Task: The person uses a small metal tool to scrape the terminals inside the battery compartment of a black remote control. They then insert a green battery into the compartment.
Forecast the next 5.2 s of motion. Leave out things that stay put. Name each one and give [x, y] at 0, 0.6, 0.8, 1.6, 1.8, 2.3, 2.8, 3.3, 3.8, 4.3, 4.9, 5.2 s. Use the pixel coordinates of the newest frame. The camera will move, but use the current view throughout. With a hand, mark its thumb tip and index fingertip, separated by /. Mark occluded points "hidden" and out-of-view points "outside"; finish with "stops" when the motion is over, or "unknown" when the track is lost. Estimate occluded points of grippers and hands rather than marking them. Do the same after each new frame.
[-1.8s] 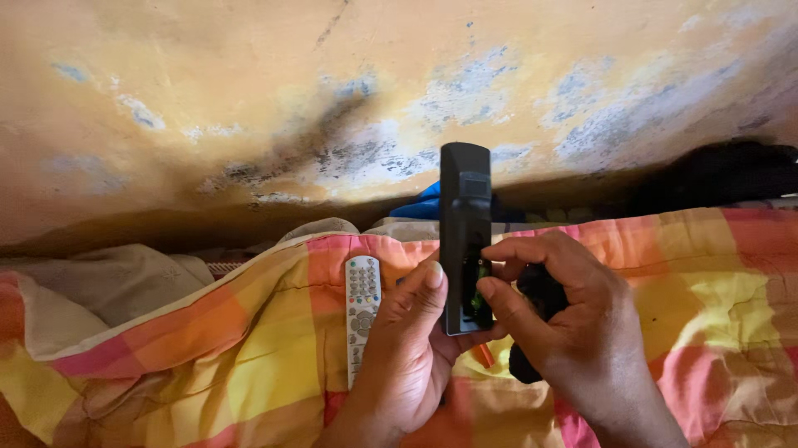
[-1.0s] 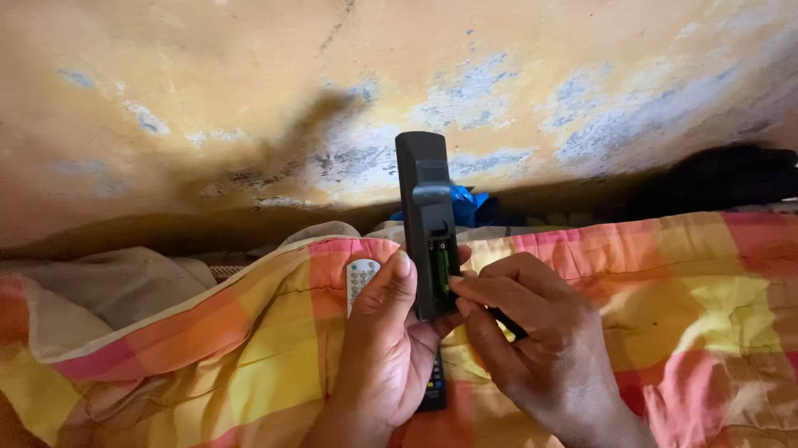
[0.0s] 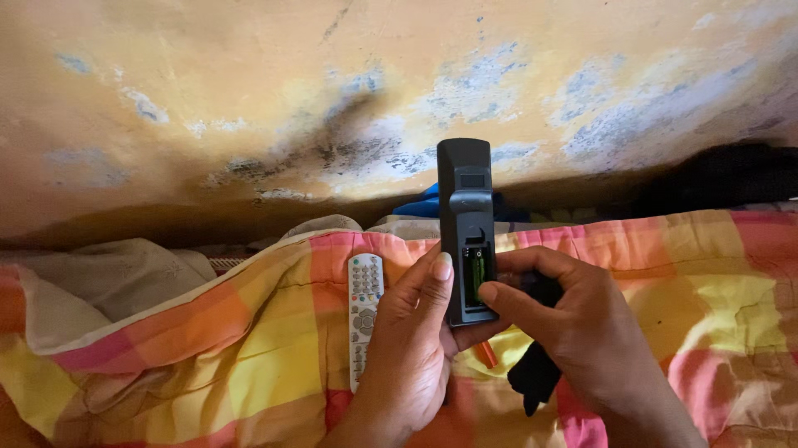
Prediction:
black remote with open battery compartment: [468, 231] [460, 233] [457, 229] [437, 235] [446, 230] [466, 234] [525, 253] [495, 288] [485, 278] stops
green battery: [478, 275] [473, 282] [477, 262] [464, 266] [464, 259] [474, 266] [529, 287] [499, 312] [499, 315] [499, 315] [499, 315] hidden
green battery: hidden hidden hidden hidden hidden hidden hidden hidden hidden [494, 306] [470, 292] [470, 279]
dark cloth: [534, 367] [512, 359] [504, 356] [489, 356] [497, 357] [512, 360] [589, 365] [557, 383] [566, 375] [554, 373] [547, 364] [540, 359]
left hand: [438, 263]/[477, 253] [433, 266]/[470, 252] [432, 265]/[472, 253] [428, 267]/[461, 248] [428, 266]/[462, 248] [434, 271]/[466, 246] [448, 274]/[462, 251] [434, 270]/[454, 252] [445, 273]/[463, 258] [498, 321]/[486, 273] [467, 304]/[480, 268] [469, 287]/[472, 266]
right hand: [492, 290]/[492, 275] [485, 271]/[491, 274] [473, 278]/[488, 269] [471, 279]/[486, 271] [474, 275]/[489, 270] [473, 283]/[492, 271] [532, 282]/[527, 287] [495, 304]/[513, 308] [526, 299]/[544, 290] [500, 291]/[506, 286] [513, 276]/[520, 277] [491, 301]/[519, 294]

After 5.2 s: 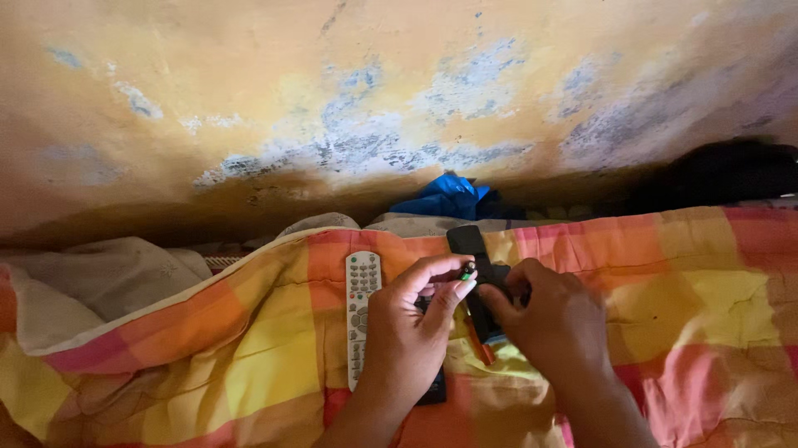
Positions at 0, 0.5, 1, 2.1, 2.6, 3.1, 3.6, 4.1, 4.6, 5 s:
green battery: [465, 274] [467, 271] [456, 264] [470, 271] [444, 270] [450, 276] [457, 281] [460, 285] stops
small metal tool with orange handle: [480, 345] [480, 345] hidden [473, 253] [481, 273] [478, 287] [473, 291] [479, 291] [484, 291] [493, 287]
dark cloth: [535, 348] [522, 338] [510, 329] stops
left hand: [463, 281]/[467, 261] [467, 282]/[466, 267] [459, 269]/[452, 251] [468, 284]/[473, 244] [445, 275]/[451, 257] [452, 279]/[457, 262] [458, 284]/[465, 268] [467, 289]/[471, 272] stops
right hand: [485, 296]/[513, 289] [483, 306]/[514, 278] [462, 311]/[473, 302] [490, 281]/[484, 264] [515, 288]/[501, 266] [511, 294]/[499, 268] [506, 292]/[496, 268] [510, 292]/[503, 271] [513, 291]/[505, 274] [521, 286]/[516, 266]

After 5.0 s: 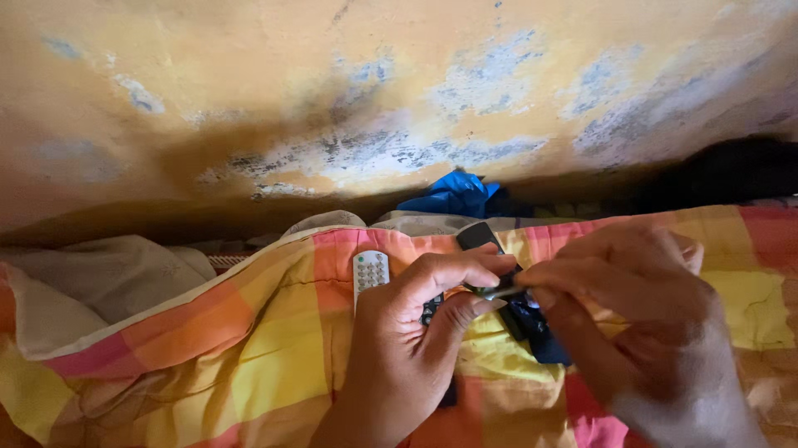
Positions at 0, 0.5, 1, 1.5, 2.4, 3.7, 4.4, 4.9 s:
green battery: [483, 292] [485, 294] [487, 294] [489, 294] [490, 298] [503, 304] stops
small metal tool with orange handle: [510, 291] [516, 293] [515, 298] [518, 297] [522, 294] [528, 305] [534, 299] [534, 301]
left hand: [487, 293]/[489, 279] [488, 294]/[491, 282] [492, 295]/[494, 280] [493, 297]/[496, 285] [491, 297]/[497, 285] [496, 306]/[508, 289] [503, 308]/[511, 292] [503, 310]/[512, 291]
right hand: [542, 291]/[538, 271] [552, 294]/[545, 270] [550, 298]/[539, 276] [556, 300]/[545, 276] [561, 295]/[551, 274] [559, 305]/[556, 287] [562, 306]/[562, 284] [565, 308]/[561, 290]

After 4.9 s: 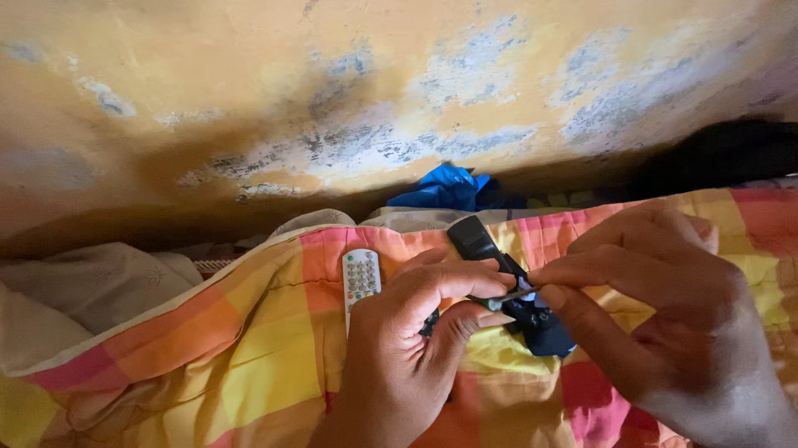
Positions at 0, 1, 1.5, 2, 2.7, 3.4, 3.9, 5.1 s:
small metal tool with orange handle: [520, 292] [517, 300] [504, 309] [512, 312] [521, 307] [520, 300] [517, 298] [512, 298]
left hand: [488, 303]/[496, 284] [485, 302]/[500, 287] [476, 313]/[498, 293] [495, 312]/[499, 291] [492, 308]/[487, 292] [489, 307]/[483, 289] [489, 309]/[472, 292] [485, 308]/[467, 294]

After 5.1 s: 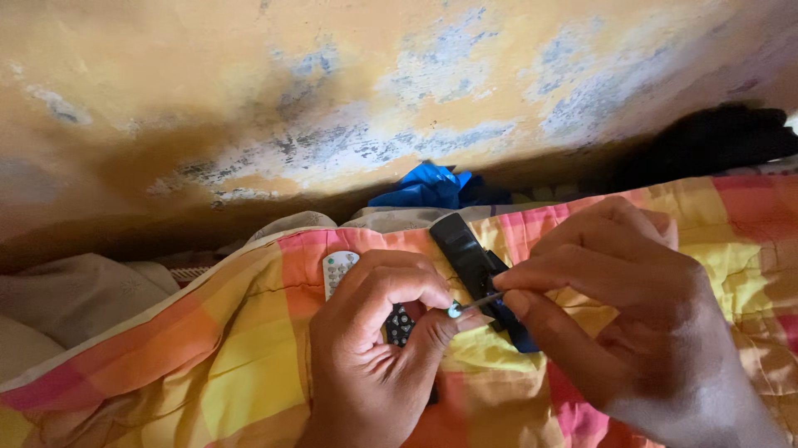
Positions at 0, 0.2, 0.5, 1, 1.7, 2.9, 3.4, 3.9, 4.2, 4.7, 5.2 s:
green battery: [454, 310] [457, 307] [450, 303] [436, 277] [456, 297] [445, 297] [453, 300] [453, 300] [459, 301] [450, 298] [448, 299]
small metal tool with orange handle: [486, 299] [487, 297] [489, 268] [460, 258] [451, 303] [466, 291] [460, 299] stops
left hand: [460, 310]/[439, 298] [465, 310]/[438, 301] [467, 306]/[438, 292] [441, 285]/[431, 237] [465, 304]/[454, 286] [453, 299]/[444, 282] [449, 301]/[453, 286] [451, 300]/[454, 284] [452, 303]/[456, 284] [448, 304]/[446, 286] [446, 300]/[447, 285]
right hand: [515, 308]/[512, 286] [517, 308]/[511, 286] [528, 275]/[530, 258] [491, 283]/[472, 280] [488, 302]/[486, 287] [501, 293]/[502, 277] [492, 295]/[494, 283] stops

